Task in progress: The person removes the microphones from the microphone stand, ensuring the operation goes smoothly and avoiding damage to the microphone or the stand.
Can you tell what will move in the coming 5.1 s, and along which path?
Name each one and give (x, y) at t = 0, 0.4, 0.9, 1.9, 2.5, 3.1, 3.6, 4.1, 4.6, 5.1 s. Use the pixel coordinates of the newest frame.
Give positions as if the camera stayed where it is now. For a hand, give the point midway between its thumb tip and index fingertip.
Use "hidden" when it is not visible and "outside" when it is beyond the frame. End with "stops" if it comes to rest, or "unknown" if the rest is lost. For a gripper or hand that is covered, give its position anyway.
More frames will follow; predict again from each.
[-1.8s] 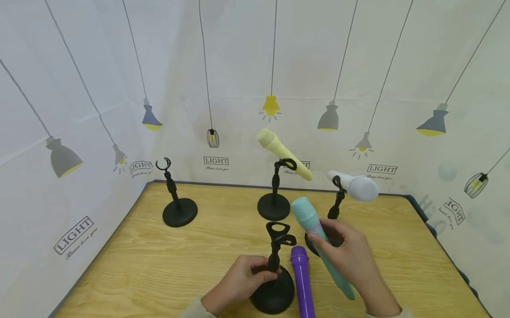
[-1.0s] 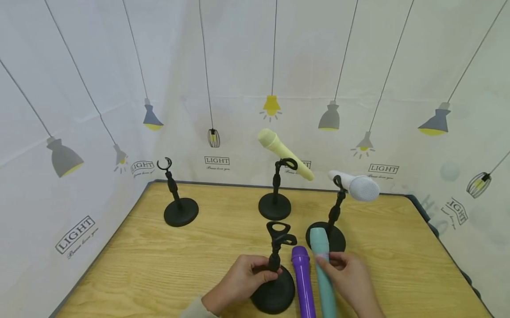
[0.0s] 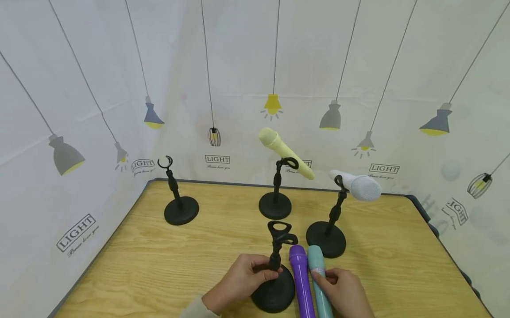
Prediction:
right hand: (315, 268) (321, 257) (289, 250) (268, 251) (269, 250) (272, 250) (270, 250) (276, 251) (268, 249) (284, 243)

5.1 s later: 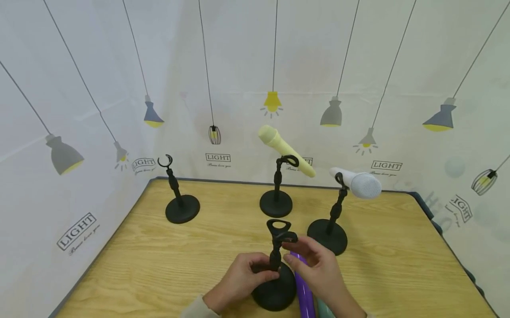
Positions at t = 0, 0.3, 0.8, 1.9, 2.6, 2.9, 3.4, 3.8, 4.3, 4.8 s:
black microphone stand: (275, 266) (275, 265) (275, 265) (271, 264) (256, 248) (247, 238) (235, 222) (226, 211) (219, 200) (212, 195)
left hand: (279, 264) (279, 264) (278, 264) (276, 261) (261, 246) (253, 236) (242, 223) (232, 212) (225, 202) (218, 196)
right hand: (284, 241) (292, 224) (292, 223) (292, 228) (281, 221) (271, 221) (267, 221) (260, 221) (255, 225) (252, 230)

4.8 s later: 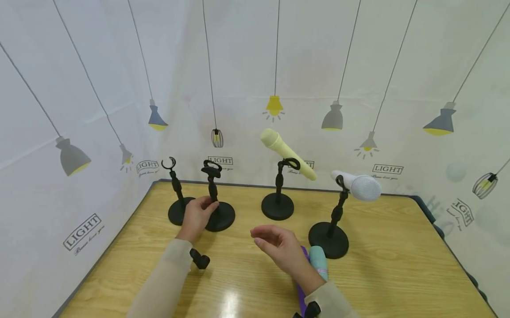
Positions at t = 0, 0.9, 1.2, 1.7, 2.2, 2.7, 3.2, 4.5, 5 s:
white microphone: (358, 185) (358, 185) (358, 185) (358, 185) (358, 185) (358, 185) (358, 185) (317, 172) (302, 173)
black microphone stand: (335, 219) (335, 219) (335, 219) (335, 219) (335, 219) (335, 219) (336, 219) (312, 209) (302, 211)
left hand: (220, 198) (216, 205) (231, 209) (266, 212) (298, 215) (325, 213) (335, 213) (314, 201) (304, 204)
right hand: (254, 231) (263, 233) (274, 230) (300, 226) (328, 220) (346, 217) (348, 214) (336, 213) (329, 215)

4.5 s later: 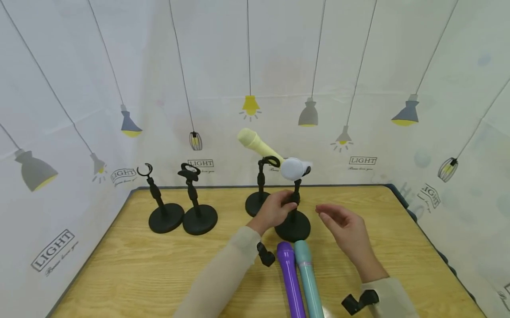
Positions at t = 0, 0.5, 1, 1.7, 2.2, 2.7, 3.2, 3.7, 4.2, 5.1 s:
white microphone: (296, 169) (282, 170) (274, 175) (256, 183) (254, 191) (250, 203) (250, 210) (247, 211) (245, 210) (233, 207)
black microphone stand: (294, 205) (284, 208) (276, 212) (262, 222) (260, 231) (258, 242) (259, 251) stops
left hand: (296, 197) (286, 201) (281, 206) (266, 216) (264, 225) (264, 235) (265, 243) (265, 247) stops
right hand: (317, 207) (310, 209) (308, 210) (303, 211) (306, 206) (295, 208) (272, 210) (246, 210) (242, 209) (234, 206)

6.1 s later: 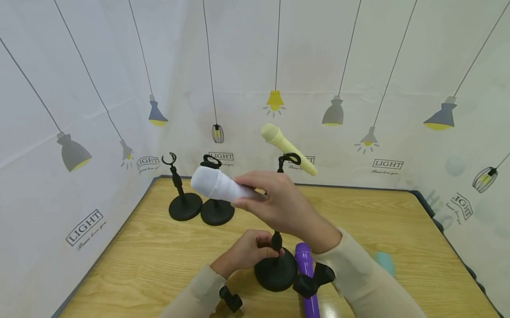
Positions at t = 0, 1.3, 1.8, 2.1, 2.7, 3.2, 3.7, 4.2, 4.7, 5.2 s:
white microphone: (233, 191) (202, 194) (237, 187) (258, 189) (299, 201) (324, 216) (339, 233) (355, 253) (344, 269) (342, 278)
right hand: (235, 193) (211, 197) (239, 191) (257, 192) (289, 198) (305, 207) (317, 216) (329, 229) (331, 243) (330, 253)

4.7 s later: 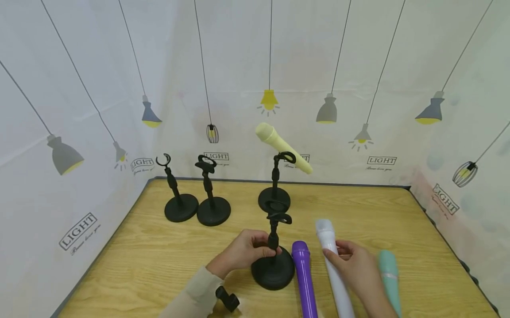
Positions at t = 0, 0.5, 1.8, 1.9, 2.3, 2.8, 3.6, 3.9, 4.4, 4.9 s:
white microphone: (334, 268) (333, 277) (323, 281) (323, 264) stops
right hand: (327, 241) (327, 251) (326, 254) (324, 251) (294, 241) (270, 234) (265, 231) (261, 229) (270, 232) (279, 234)

